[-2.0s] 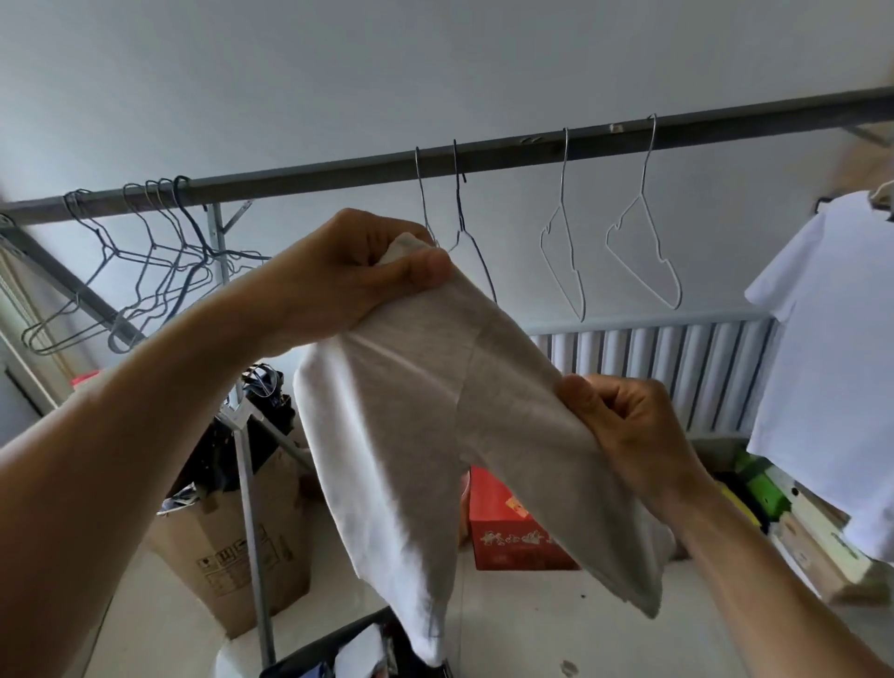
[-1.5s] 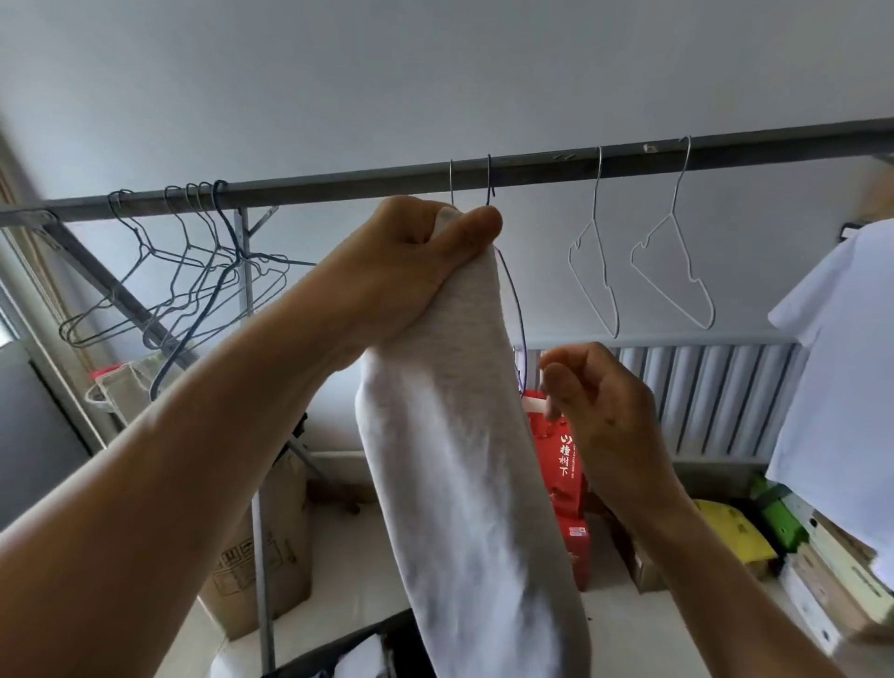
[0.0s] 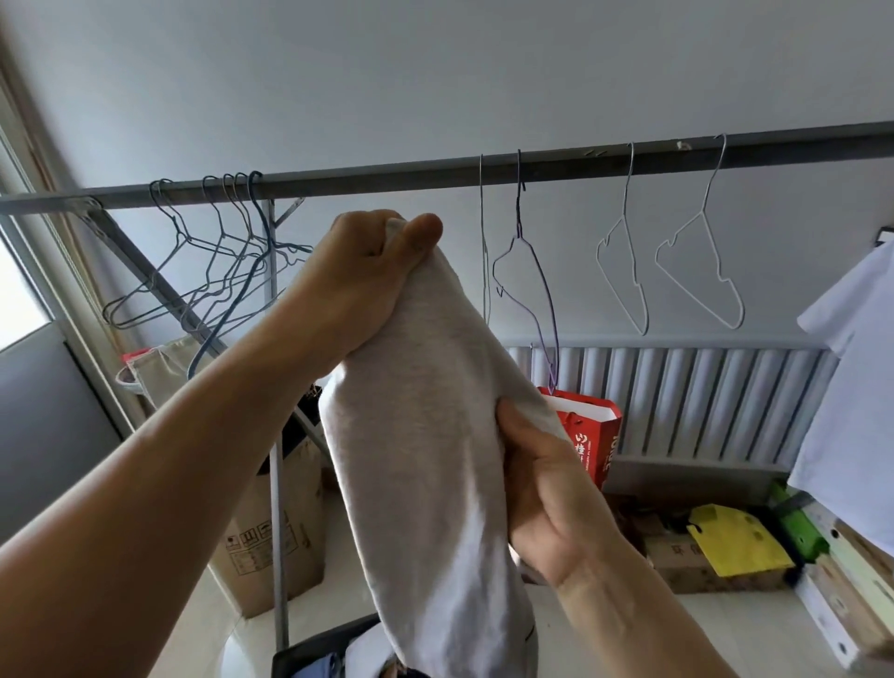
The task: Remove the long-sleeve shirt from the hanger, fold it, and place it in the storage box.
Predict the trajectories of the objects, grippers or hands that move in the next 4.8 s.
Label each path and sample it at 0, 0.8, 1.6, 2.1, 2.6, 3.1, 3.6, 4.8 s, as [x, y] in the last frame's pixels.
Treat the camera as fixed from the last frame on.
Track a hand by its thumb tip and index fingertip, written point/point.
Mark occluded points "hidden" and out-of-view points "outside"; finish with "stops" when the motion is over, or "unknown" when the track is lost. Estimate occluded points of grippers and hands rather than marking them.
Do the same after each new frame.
light grey long-sleeve shirt: [426, 454] [456, 450] [465, 518] [433, 548] [459, 531] [462, 503] [467, 453] [331, 558]
left hand: [436, 213]/[414, 267] [496, 203]/[463, 191] [398, 432]/[378, 385] [398, 460]/[398, 425] [398, 385]/[394, 411] [418, 459]/[425, 462] [407, 458]/[422, 469] [294, 503]/[303, 492]
right hand: [493, 406]/[462, 401] [495, 423]/[498, 430] [476, 429]/[467, 416] [467, 452]/[457, 425] [516, 386]/[461, 404] [481, 423]/[466, 424] [472, 410]/[471, 405] [344, 497]/[343, 499]

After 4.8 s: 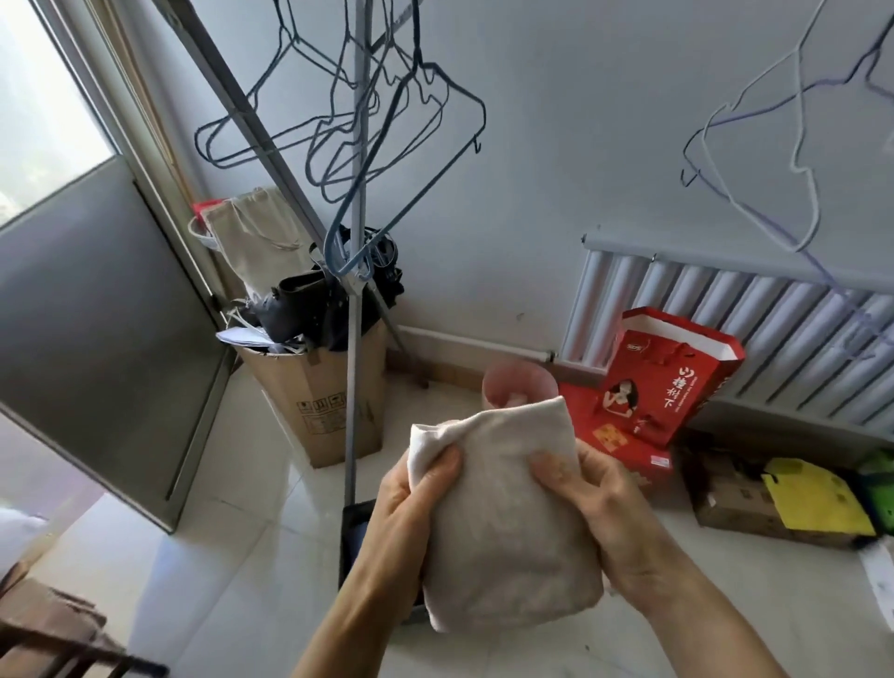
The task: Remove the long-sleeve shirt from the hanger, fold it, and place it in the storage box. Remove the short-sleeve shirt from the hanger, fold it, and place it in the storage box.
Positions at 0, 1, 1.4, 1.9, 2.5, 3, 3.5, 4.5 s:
light grey long-sleeve shirt: [503, 514] [460, 518] [447, 546] [427, 520] [426, 526] [426, 526] [426, 526] hidden
left hand: [469, 447]/[478, 433] [445, 499]/[443, 506] [425, 560]/[415, 548] [411, 549]/[417, 538] [427, 532]/[427, 530] [462, 520]/[468, 515] [576, 555]/[590, 547] outside
right hand: [530, 448]/[514, 444] [465, 506]/[462, 516] [459, 553]/[455, 552] [447, 527]/[443, 520] [455, 518]/[451, 517] [488, 515]/[480, 515] [618, 562]/[598, 551] outside

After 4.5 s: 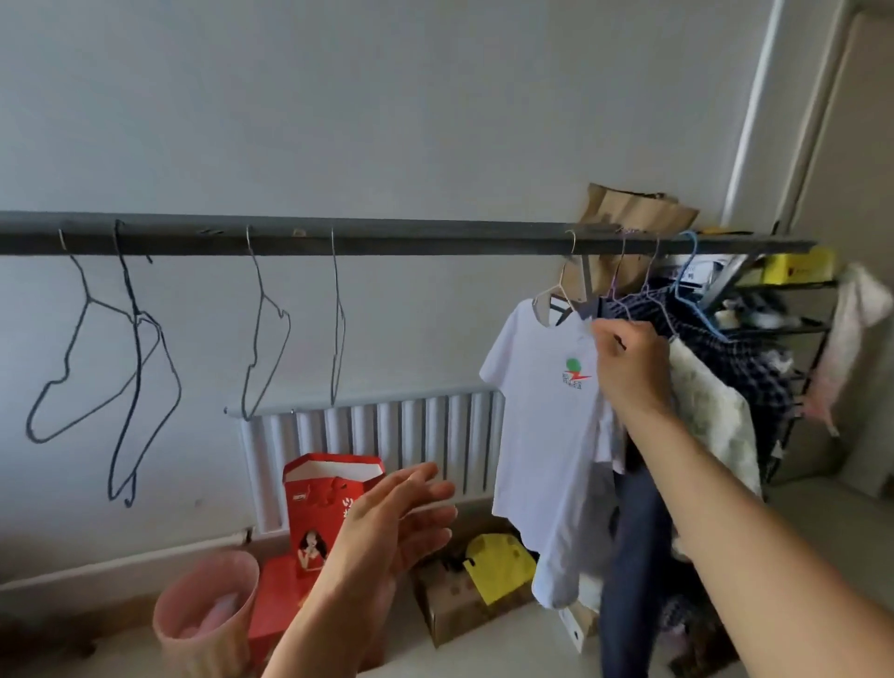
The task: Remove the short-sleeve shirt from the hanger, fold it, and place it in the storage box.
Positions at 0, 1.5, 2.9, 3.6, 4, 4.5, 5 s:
white short-sleeve T-shirt with red print: [556, 433] [535, 540] [489, 548] [468, 548] [422, 563] [412, 523] [394, 495]
white wire hanger: [562, 291] [504, 356] [468, 369] [492, 361] [504, 330] [386, 299] [374, 273]
left hand: [424, 475]/[440, 472] [405, 380]/[410, 377] [374, 381]/[384, 391] [341, 395]/[352, 403] [368, 399]/[378, 406] [374, 393]/[380, 397] [403, 396]/[412, 395]
right hand: [606, 336]/[592, 328] [591, 396]/[644, 425] [542, 356]/[537, 390] [588, 368]/[564, 375] [588, 319]/[564, 328] [443, 291]/[438, 316] [411, 266]/[408, 290]

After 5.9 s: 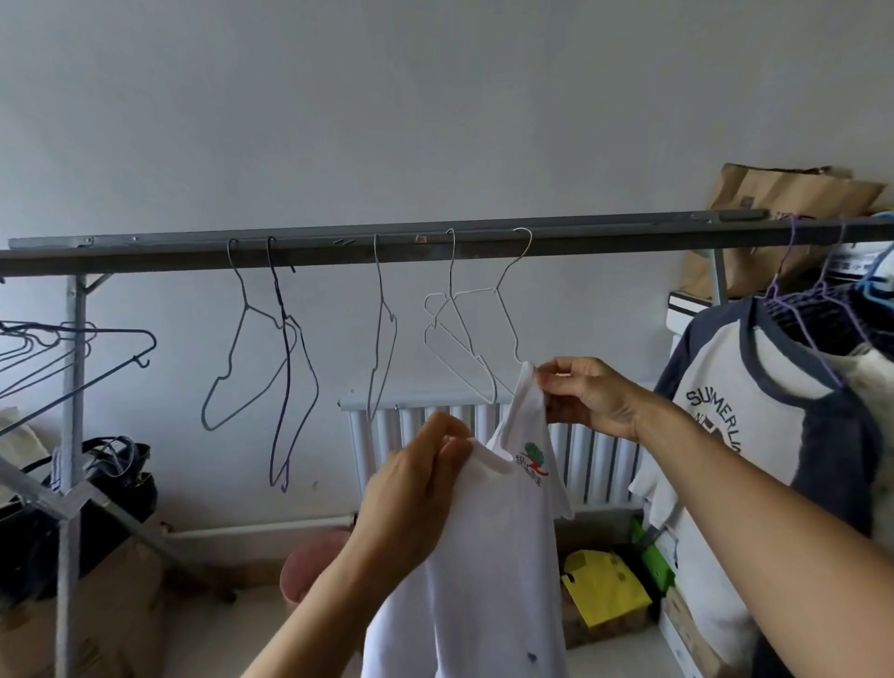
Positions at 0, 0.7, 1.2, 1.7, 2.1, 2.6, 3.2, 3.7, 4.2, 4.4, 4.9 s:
white short-sleeve T-shirt with red print: [482, 559] [494, 584] [463, 648] [480, 644] [458, 653] [475, 652] outside outside outside outside outside
left hand: [463, 439]/[469, 452] [408, 512]/[397, 527] [376, 467]/[413, 536] [404, 571]/[408, 568] [340, 478]/[325, 495] [307, 427]/[300, 463] [310, 453]/[296, 490] [188, 486]/[184, 530] outside outside outside
right hand: [532, 379]/[530, 384] [614, 411]/[610, 413] [597, 471]/[590, 469] [612, 455]/[596, 446] [594, 507]/[625, 508] [576, 529]/[617, 520] [564, 566]/[571, 559] [488, 573]/[508, 594] [218, 630]/[223, 629] [162, 589]/[164, 618] [144, 548]/[156, 556]

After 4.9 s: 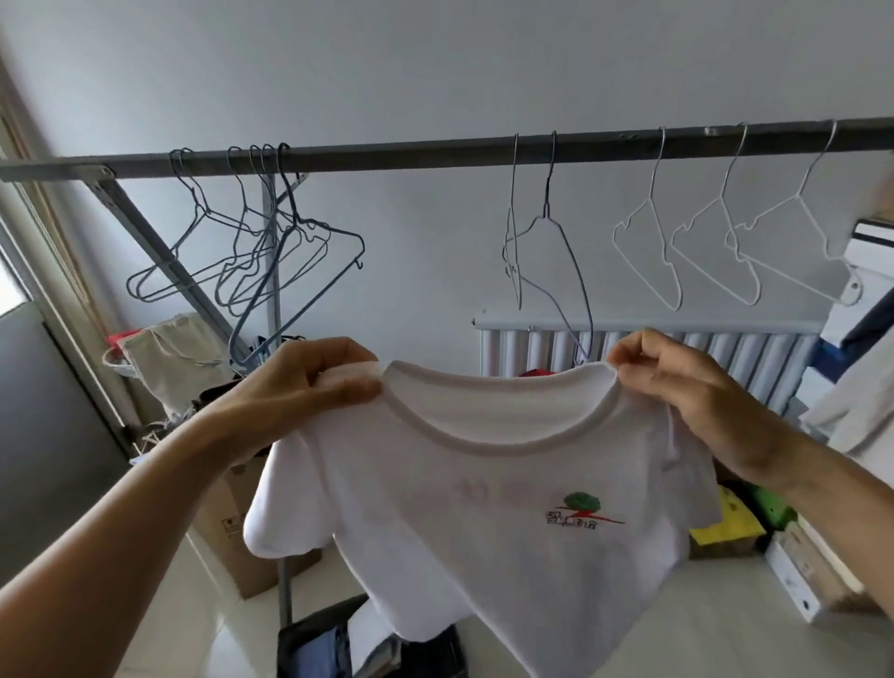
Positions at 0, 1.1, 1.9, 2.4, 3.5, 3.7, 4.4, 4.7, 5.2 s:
white short-sleeve T-shirt with red print: [489, 517] [499, 486] [496, 497] [523, 522] [476, 474] [468, 470] [456, 437] [449, 448] [463, 438]
left hand: [387, 382]/[385, 388] [373, 331]/[379, 351] [438, 359]/[445, 384] [479, 366]/[492, 387] [509, 310]/[484, 337] [503, 300]/[476, 329] [492, 248]/[462, 281] [483, 267]/[462, 293] [459, 262]/[443, 288]
right hand: [605, 375]/[608, 382] [601, 349]/[597, 363] [535, 350]/[546, 373] [485, 361]/[486, 380] [526, 415]/[539, 374] [533, 402]/[536, 394] [510, 410]/[505, 410] [548, 378]/[546, 407] [512, 402]/[502, 395]

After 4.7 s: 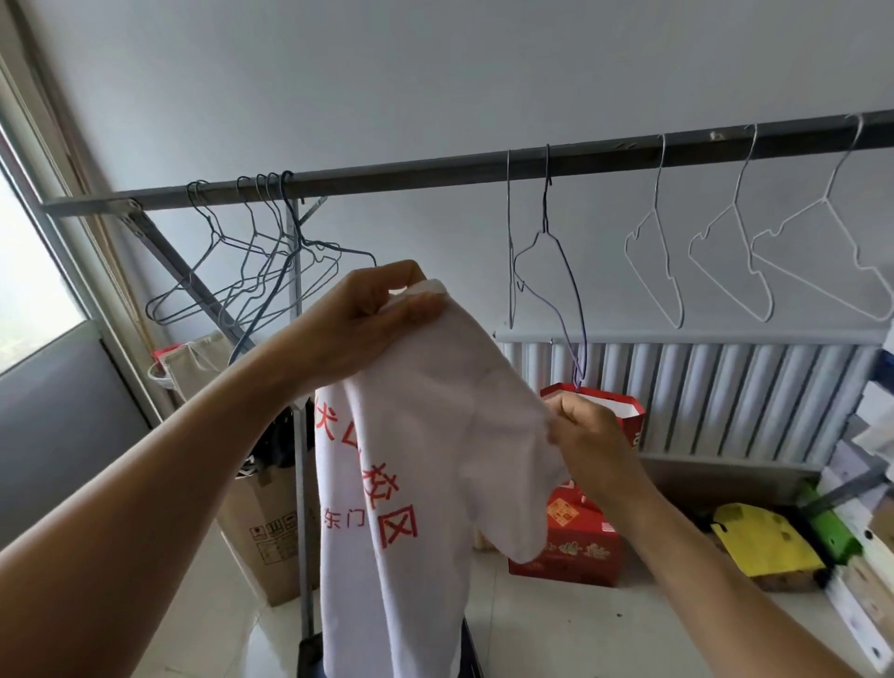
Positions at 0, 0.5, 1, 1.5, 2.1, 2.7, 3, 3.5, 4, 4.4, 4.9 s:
white short-sleeve T-shirt with red print: [419, 475] [427, 467] [414, 455] [429, 473] [446, 484] [450, 517] [451, 504] [449, 519] [444, 503] [471, 502] [440, 485]
left hand: [443, 292]/[427, 317] [420, 287]/[408, 313] [396, 262]/[381, 305] [428, 248]/[426, 295] [420, 285]/[406, 291] [357, 433]/[437, 454] [407, 438]/[403, 390] [409, 450]/[393, 403] [390, 402]/[387, 403] [422, 457]/[438, 463] [385, 406]/[408, 423]
right hand: [532, 402]/[533, 431] [479, 430]/[479, 420] [558, 355]/[547, 369] [522, 348]/[511, 353] [471, 437]/[455, 445] [481, 414]/[455, 407] [478, 413]/[453, 406] [448, 471]/[460, 386] [474, 414]/[467, 409] [486, 378]/[481, 385] [494, 436]/[474, 433]

